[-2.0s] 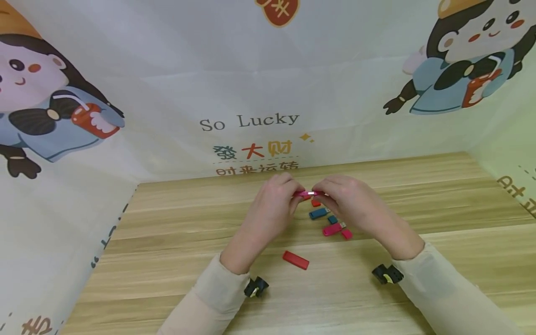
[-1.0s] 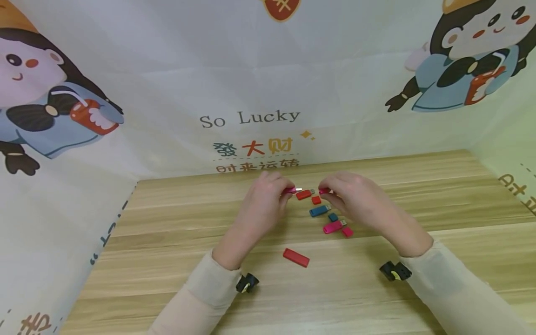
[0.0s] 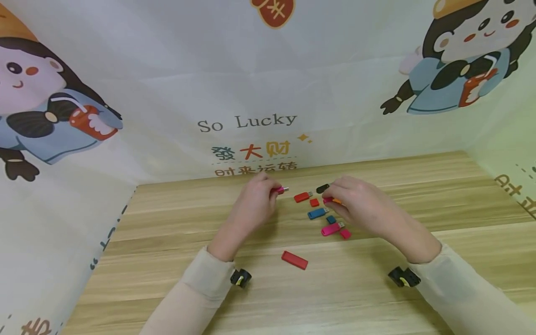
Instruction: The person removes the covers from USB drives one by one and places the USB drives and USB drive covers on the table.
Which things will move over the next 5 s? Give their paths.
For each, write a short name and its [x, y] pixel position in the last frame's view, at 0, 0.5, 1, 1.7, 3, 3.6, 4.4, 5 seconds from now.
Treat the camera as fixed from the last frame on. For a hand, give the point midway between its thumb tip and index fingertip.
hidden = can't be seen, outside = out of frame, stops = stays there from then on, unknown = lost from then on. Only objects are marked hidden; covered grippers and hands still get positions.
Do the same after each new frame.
pink USB drive: [280, 191] [278, 195] [279, 200] [280, 202] stops
pink USB cap: [327, 199] [330, 203] [331, 205] [331, 208] [311, 203] [299, 203] [290, 208] [288, 210]
left hand: [273, 189] [271, 193] [272, 197] [272, 197] [271, 196] [265, 193] [252, 196] [246, 197]
right hand: [314, 200] [317, 204] [317, 206] [318, 210] [299, 206] [290, 205] [283, 206] [280, 206]

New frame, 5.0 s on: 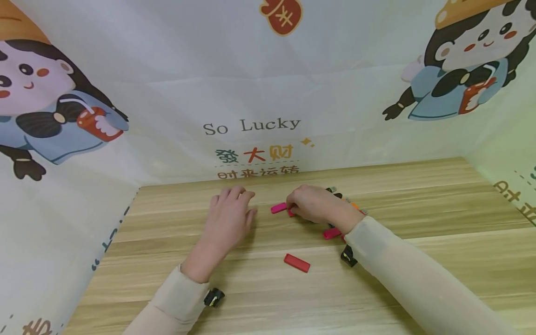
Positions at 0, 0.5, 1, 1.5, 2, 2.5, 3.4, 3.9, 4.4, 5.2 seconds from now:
left hand: [249, 199] [250, 199] [253, 199] [257, 201] [265, 205] [276, 212] [292, 240] [292, 252] [290, 257] [288, 258]
right hand: [283, 209] [283, 208] [283, 206] [287, 204] [297, 209] [310, 215] [318, 222] stops

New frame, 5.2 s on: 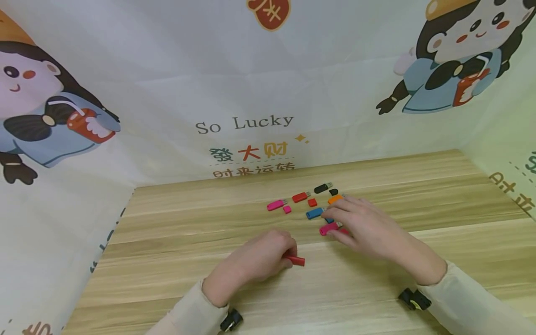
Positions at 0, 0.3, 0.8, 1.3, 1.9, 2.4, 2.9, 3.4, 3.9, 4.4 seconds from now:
red USB drive: [292, 260] [293, 248] [293, 228] [296, 216] [300, 206] stops
red USB cap: [301, 262] [301, 249] [301, 228] [304, 214] [308, 205] stops
left hand: [285, 256] [285, 246] [286, 226] [289, 214] [291, 205] [291, 202] [292, 203] [293, 205] stops
right hand: [315, 222] [313, 220] [305, 217] [300, 212] [295, 206] stops

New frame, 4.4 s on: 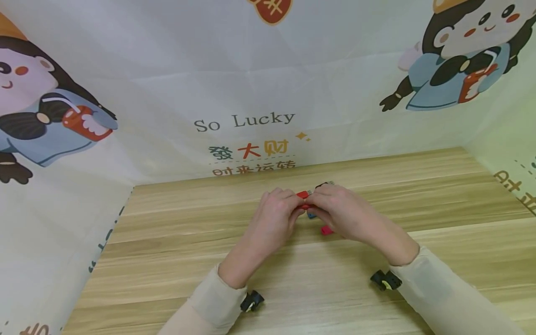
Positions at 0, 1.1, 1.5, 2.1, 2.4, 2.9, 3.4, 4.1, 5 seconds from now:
red USB drive: [301, 206] [302, 205] [301, 205] [301, 206] [301, 205] [298, 206] [294, 207] [288, 207] [290, 215]
red USB cap: [309, 206] [309, 205] [308, 204] [310, 206] [310, 205] [310, 205] [314, 206] [323, 209] [332, 218]
left hand: [298, 205] [298, 204] [297, 204] [298, 204] [298, 204] [294, 205] [290, 206] [285, 206] [281, 212]
right hand: [296, 206] [297, 207] [295, 205] [297, 205] [297, 206] [297, 206] [300, 207] [309, 211] [319, 220]

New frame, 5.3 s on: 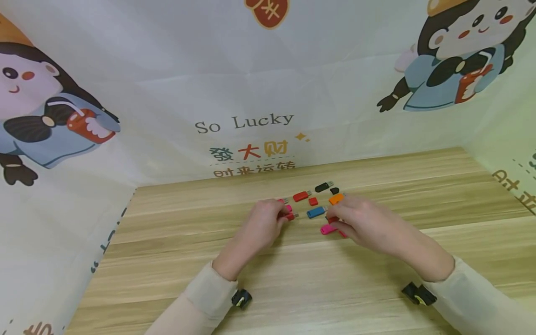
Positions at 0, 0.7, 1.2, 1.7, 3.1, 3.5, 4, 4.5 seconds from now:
red USB cap: [332, 220] [331, 223] [329, 225] [328, 224] [308, 220] [301, 224] [297, 227] [298, 227]
left hand: [282, 214] [282, 216] [282, 216] [282, 216] [269, 201] [260, 200] [252, 199] [250, 200]
right hand: [319, 220] [318, 223] [316, 225] [315, 225] [299, 221] [293, 223] stops

